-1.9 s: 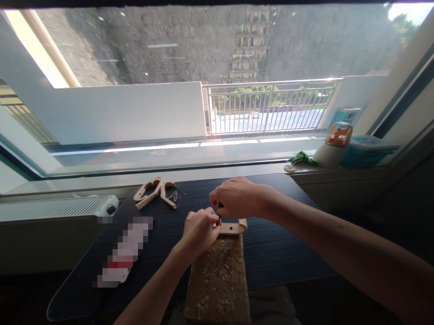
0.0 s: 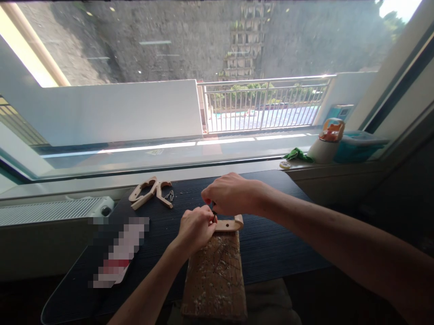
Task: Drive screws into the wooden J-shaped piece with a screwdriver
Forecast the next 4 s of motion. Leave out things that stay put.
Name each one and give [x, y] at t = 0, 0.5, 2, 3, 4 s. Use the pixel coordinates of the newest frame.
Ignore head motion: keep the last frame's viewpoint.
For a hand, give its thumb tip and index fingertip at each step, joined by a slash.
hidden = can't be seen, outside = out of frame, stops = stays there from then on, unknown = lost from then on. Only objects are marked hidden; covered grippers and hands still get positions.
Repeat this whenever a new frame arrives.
black and red screwdriver: [214, 207] hidden hidden [208, 218] hidden

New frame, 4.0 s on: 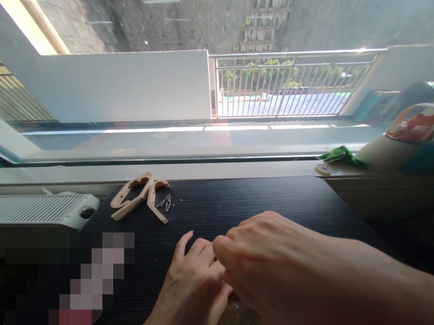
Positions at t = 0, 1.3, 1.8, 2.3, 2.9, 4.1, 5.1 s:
black and red screwdriver: hidden [230, 315] [235, 315] [233, 322] outside hidden hidden
left hand: [227, 281]/[232, 273] [228, 292]/[229, 296] [229, 291]/[230, 298] [228, 289]/[230, 295] [229, 291]/[233, 293] [229, 287]/[236, 276] [227, 287]/[231, 282]
right hand: [241, 289]/[244, 298] [229, 320]/[237, 297] [235, 320]/[234, 302] outside/[240, 313] outside/[236, 313] outside/[229, 323] [221, 313]/[227, 286]

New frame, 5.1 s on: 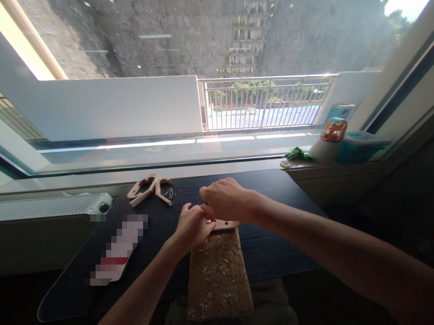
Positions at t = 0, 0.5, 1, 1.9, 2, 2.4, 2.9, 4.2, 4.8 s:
black and red screwdriver: hidden hidden [211, 206] [213, 203] [213, 202] hidden hidden [212, 204] [213, 187]
right hand: [206, 207]/[209, 204] [209, 209]/[213, 207] [212, 210]/[211, 208] [210, 208]/[214, 207] [210, 207]/[214, 205] [212, 211]/[211, 212] [216, 211]/[212, 213] [207, 207]/[214, 207] [209, 190]/[209, 185]

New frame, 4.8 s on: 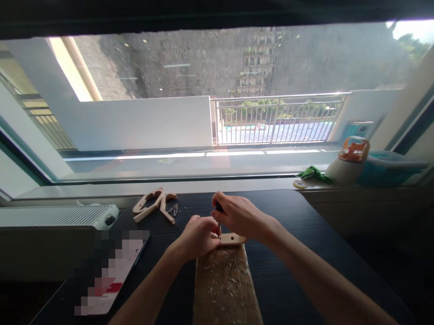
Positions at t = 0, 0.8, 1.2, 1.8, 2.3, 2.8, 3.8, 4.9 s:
right hand: [215, 214]/[215, 208] [217, 215]/[211, 207] [217, 216]/[211, 209] [220, 216]/[213, 213] [222, 219]/[210, 210] [222, 217]/[214, 207] [221, 212]/[216, 210] [216, 216]/[217, 216]

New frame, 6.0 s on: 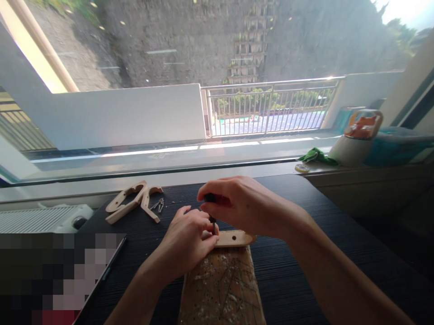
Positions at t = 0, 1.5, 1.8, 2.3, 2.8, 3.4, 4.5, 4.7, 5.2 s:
left hand: [214, 234]/[216, 243] [214, 234]/[217, 244] [216, 232]/[215, 242] [215, 233]/[218, 240] [214, 233]/[216, 241] [214, 234]/[216, 243] [214, 233]/[216, 243] [214, 232]/[216, 235] [213, 243]/[216, 240]
right hand: [207, 206]/[203, 205] [209, 200]/[213, 198] [207, 212]/[202, 210] [206, 210]/[204, 206] [205, 206]/[207, 202] [205, 202]/[214, 200] [205, 202]/[216, 200] [197, 213]/[205, 209] [208, 208]/[206, 201]

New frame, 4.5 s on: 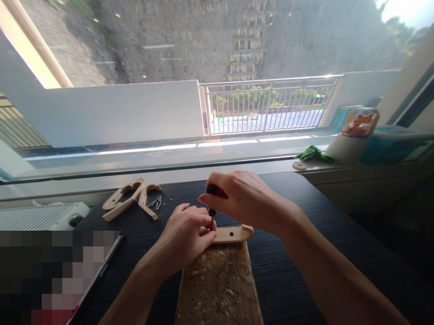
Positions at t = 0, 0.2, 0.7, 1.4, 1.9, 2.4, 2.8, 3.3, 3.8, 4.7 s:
black and red screwdriver: [212, 197] [203, 202] [209, 198] [215, 200] stops
left hand: [211, 230]/[213, 239] [211, 229]/[213, 231] [211, 239]/[214, 236] [213, 239]/[211, 240] [212, 232]/[213, 237] stops
right hand: [202, 198]/[213, 197] [194, 209]/[202, 206] [205, 205]/[203, 197] [213, 203]/[214, 204] [212, 202]/[213, 201] [214, 201]/[210, 196] [211, 204]/[207, 192] [210, 197]/[206, 193] [211, 195]/[208, 194] [210, 200]/[202, 197]

